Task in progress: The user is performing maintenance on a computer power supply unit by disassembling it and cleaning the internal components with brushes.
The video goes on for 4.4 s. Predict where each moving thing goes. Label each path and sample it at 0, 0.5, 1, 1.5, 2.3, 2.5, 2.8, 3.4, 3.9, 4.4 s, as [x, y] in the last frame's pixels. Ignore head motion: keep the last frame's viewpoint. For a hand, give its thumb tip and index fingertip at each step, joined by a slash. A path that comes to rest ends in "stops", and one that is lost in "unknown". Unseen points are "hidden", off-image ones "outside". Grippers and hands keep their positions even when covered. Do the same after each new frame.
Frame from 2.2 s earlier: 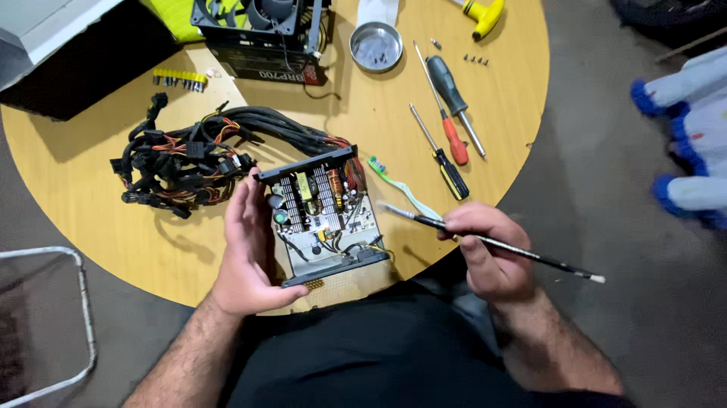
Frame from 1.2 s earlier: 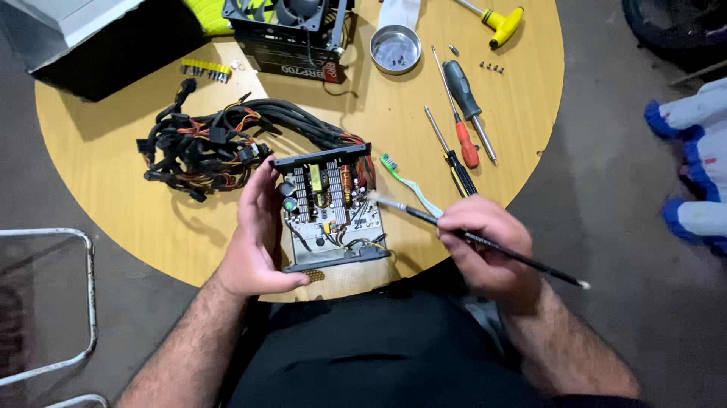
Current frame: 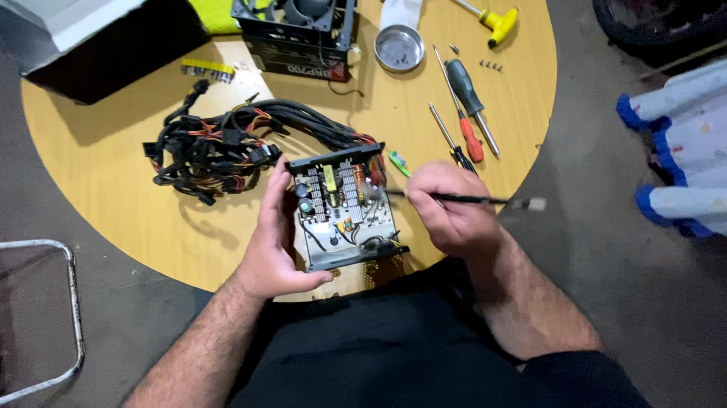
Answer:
thin black paintbrush: [457, 198] [454, 211] [447, 212] [433, 212] [365, 205] [356, 202] [365, 202] [483, 255] [497, 257] [494, 246]
left hand: [339, 281]/[287, 170] [339, 278]/[295, 175] [335, 280]/[294, 176] [335, 285]/[282, 173] [334, 288]/[276, 173] [334, 288]/[277, 175] [332, 290]/[276, 175] [330, 283]/[279, 172] [319, 250]/[270, 144] [323, 244]/[281, 142]
right hand: [407, 192]/[405, 201] [414, 203]/[408, 208] [409, 217]/[402, 227] [389, 219]/[380, 212] [318, 205]/[330, 214] [319, 199]/[326, 209] [321, 203]/[335, 214] [481, 263]/[448, 245] [505, 273]/[472, 243] [502, 262]/[479, 231]

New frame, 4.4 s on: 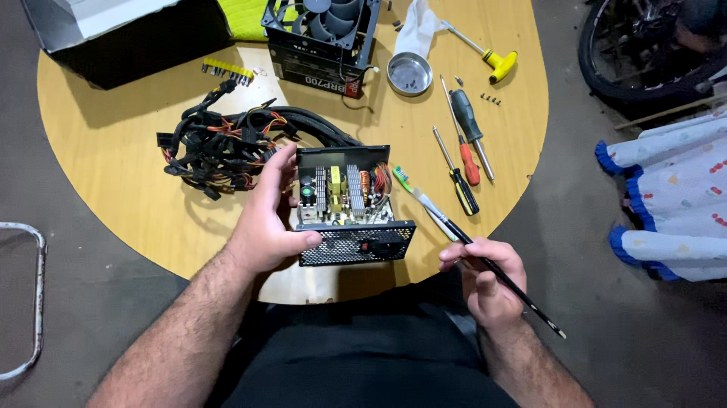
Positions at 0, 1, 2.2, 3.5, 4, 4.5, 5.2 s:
open power supply unit: [346, 205] [330, 208] [322, 212] [330, 210] [348, 213] [356, 215] [358, 214]
thin black paintbrush: [487, 262] [436, 210] [367, 189] [496, 239] [530, 271] [561, 252] [488, 223]
left hand: [327, 245]/[295, 145] [317, 266]/[270, 148] [319, 274]/[277, 152] [312, 276]/[280, 153] [323, 283]/[295, 157] [328, 286]/[306, 165] [330, 285]/[308, 164]
right hand: [494, 277]/[473, 248] [412, 207]/[410, 197] [335, 189]/[339, 198] [490, 236]/[475, 229] [504, 260]/[494, 251] [556, 247]/[534, 232] [479, 265]/[471, 230]

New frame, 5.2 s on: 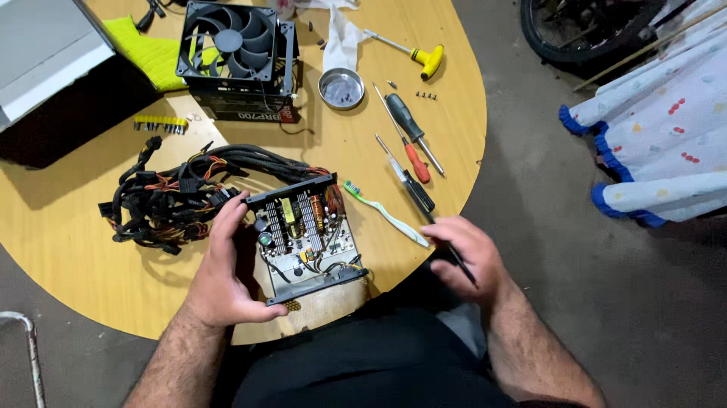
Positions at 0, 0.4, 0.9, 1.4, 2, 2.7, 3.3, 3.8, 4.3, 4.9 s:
open power supply unit: [306, 240] [302, 239] [302, 240] [297, 237] [292, 236] [288, 239] stops
thin black paintbrush: [432, 221] [410, 207] [407, 187] [391, 179] stops
green and white toothbrush: [385, 213] [385, 213] [385, 213] [385, 213] [382, 213] [386, 191] [331, 204] [344, 234] [378, 239] [344, 237]
right hand: [434, 263]/[424, 230] [416, 238]/[412, 230] [409, 228]/[406, 209] [403, 244]/[403, 213] [391, 241]/[393, 218] [401, 210]/[387, 193] [349, 216]/[340, 210] [366, 243]/[355, 240] [398, 247]/[385, 240] [367, 246]/[353, 239]

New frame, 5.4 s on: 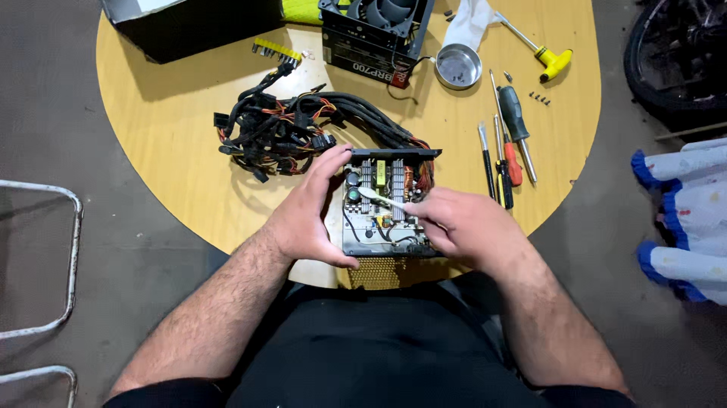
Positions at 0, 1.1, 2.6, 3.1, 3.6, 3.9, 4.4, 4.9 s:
green and white toothbrush: [398, 205] [390, 192] [459, 226] [461, 226] [470, 226] [444, 189] [451, 183] [447, 183]
right hand: [422, 218]/[410, 210] [415, 207]/[400, 208] [476, 244]/[466, 235] [477, 239]/[466, 229] [480, 246]/[474, 230] [460, 212]/[450, 195] [471, 205]/[458, 195] [471, 203]/[458, 192]

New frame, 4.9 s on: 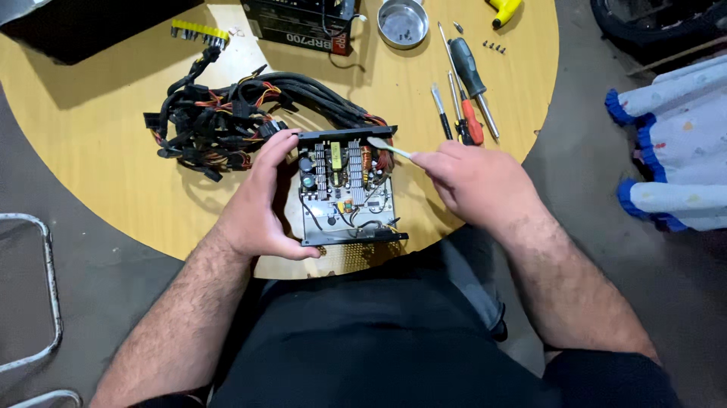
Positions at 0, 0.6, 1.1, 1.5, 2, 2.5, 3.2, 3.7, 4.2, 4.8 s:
green and white toothbrush: [410, 155] [423, 179] [429, 175] [431, 177] [415, 169] [407, 163] [442, 179] [439, 211] [441, 213] [470, 221]
left hand: [321, 262]/[295, 137] [320, 261]/[295, 140] [320, 261]/[296, 138] [320, 261]/[297, 138] [318, 259]/[295, 139] [319, 257]/[292, 139] [349, 379]/[334, 348] unknown
right hand: [435, 174]/[421, 165] [445, 193]/[431, 183] [441, 196]/[428, 174] [450, 196]/[432, 180] [434, 191]/[420, 175] [425, 191]/[416, 178] [453, 198]/[445, 182] [450, 227]/[445, 209] [450, 228]/[444, 212] [468, 229]/[463, 230]

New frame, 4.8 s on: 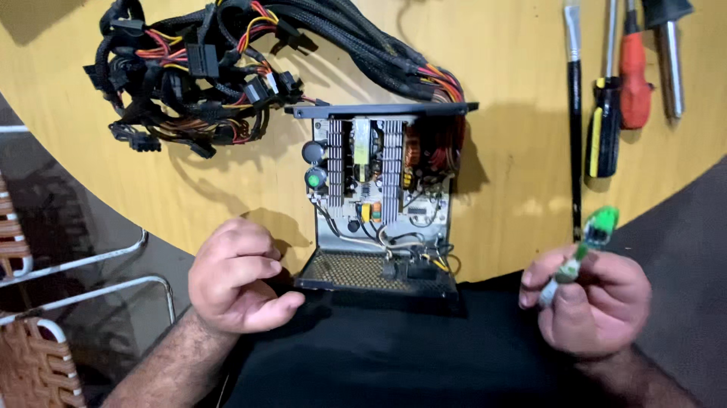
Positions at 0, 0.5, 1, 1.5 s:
green and white toothbrush: [571, 265] [578, 279] [587, 278] [538, 224]
left hand: [301, 298]/[274, 268] [300, 288]/[285, 267] [304, 282]/[296, 257] [314, 273]/[309, 249]
right hand: [564, 282]/[554, 270] [554, 288]/[552, 296] [578, 289]/[577, 282] [529, 265]/[555, 244]

